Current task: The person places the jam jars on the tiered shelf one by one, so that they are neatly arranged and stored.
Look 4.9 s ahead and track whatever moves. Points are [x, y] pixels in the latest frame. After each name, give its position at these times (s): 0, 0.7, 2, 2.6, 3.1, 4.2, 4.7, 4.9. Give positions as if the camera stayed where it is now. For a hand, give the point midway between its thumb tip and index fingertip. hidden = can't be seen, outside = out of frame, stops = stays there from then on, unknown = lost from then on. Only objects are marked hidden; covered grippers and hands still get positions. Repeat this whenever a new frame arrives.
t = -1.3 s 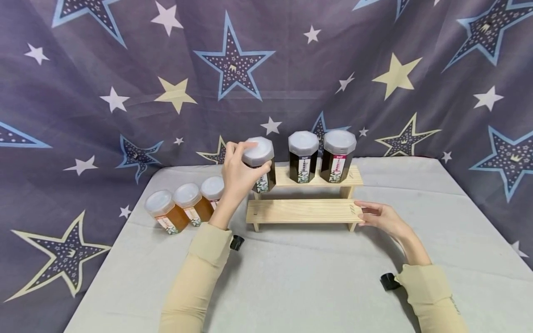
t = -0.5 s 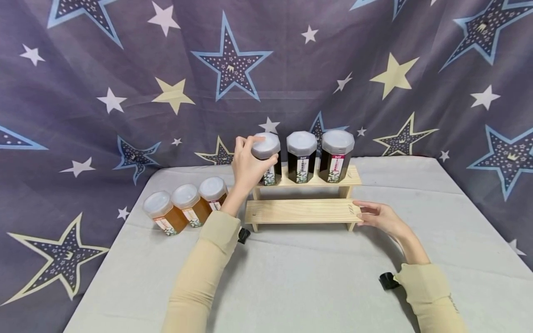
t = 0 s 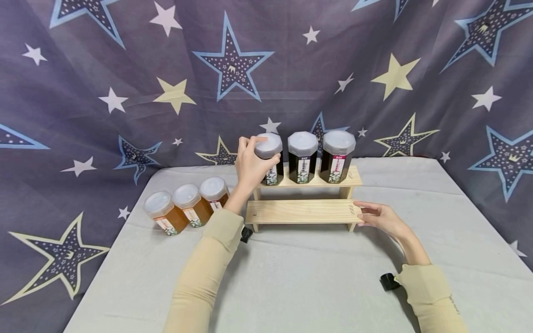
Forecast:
left hand: [267, 147] [270, 147] [257, 159] [241, 172] [220, 184] [179, 199] [169, 202] [166, 202]

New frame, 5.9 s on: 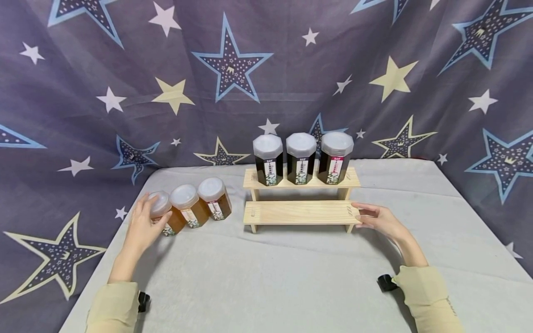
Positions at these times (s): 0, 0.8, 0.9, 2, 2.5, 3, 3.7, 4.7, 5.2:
orange jam jar with gray lid: [165, 214] [165, 214] [164, 214] [164, 215] [164, 217] [163, 219] [162, 224] [186, 219] [206, 214]
left hand: [160, 204] [159, 205] [159, 205] [159, 205] [158, 207] [157, 210] [156, 216] [183, 212] [203, 205]

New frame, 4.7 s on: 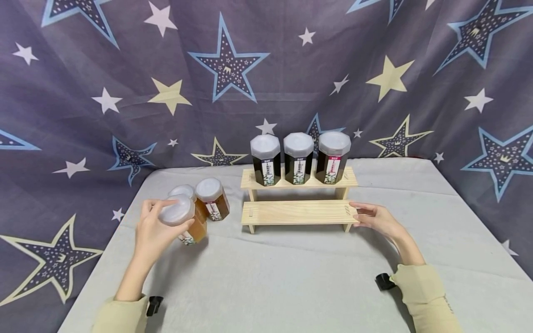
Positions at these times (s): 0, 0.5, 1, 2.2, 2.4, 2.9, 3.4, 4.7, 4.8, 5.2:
orange jam jar with gray lid: [183, 220] [204, 214] [220, 209] [256, 203] [262, 202] [279, 201] [291, 199] [326, 200] [329, 200] [333, 199]
left hand: [180, 213] [201, 205] [218, 200] [254, 192] [262, 192] [279, 192] [292, 189] [327, 189] [328, 189] [334, 188]

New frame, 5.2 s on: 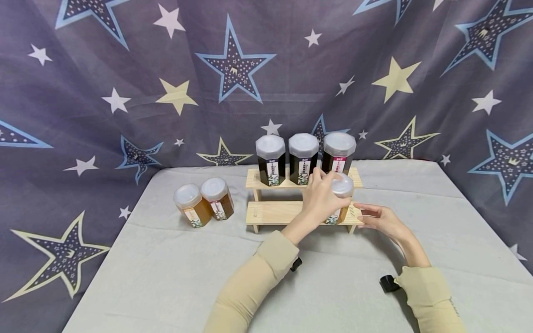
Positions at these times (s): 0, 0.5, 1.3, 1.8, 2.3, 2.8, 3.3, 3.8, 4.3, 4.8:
left hand: [339, 189] [342, 188] [342, 188] [333, 189] [319, 199] [292, 201] [255, 196] [230, 196] [209, 197] [197, 196]

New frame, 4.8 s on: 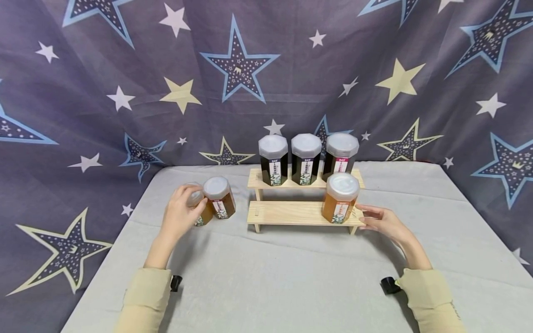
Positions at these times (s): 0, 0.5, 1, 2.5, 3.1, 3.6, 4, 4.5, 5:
amber jam jar with gray lid: [195, 204] [195, 204] [195, 204] [196, 204] [195, 204] [193, 206] [193, 210] [194, 214] [198, 215]
left hand: [200, 195] [195, 194] [193, 194] [193, 195] [192, 195] [189, 196] [189, 198] [190, 201] [193, 203]

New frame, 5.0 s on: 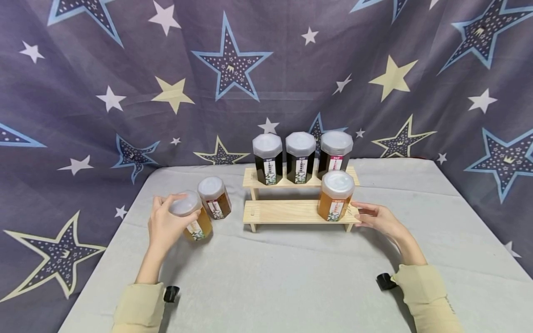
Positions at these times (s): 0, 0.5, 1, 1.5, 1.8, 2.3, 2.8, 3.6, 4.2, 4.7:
amber jam jar with gray lid: [192, 216] [198, 215] [209, 210] [221, 208] [229, 206] [243, 204] [258, 200] [275, 198] [290, 197] [300, 197]
left hand: [187, 204] [195, 202] [206, 198] [218, 196] [227, 194] [242, 192] [257, 188] [275, 187] [290, 186] [300, 186]

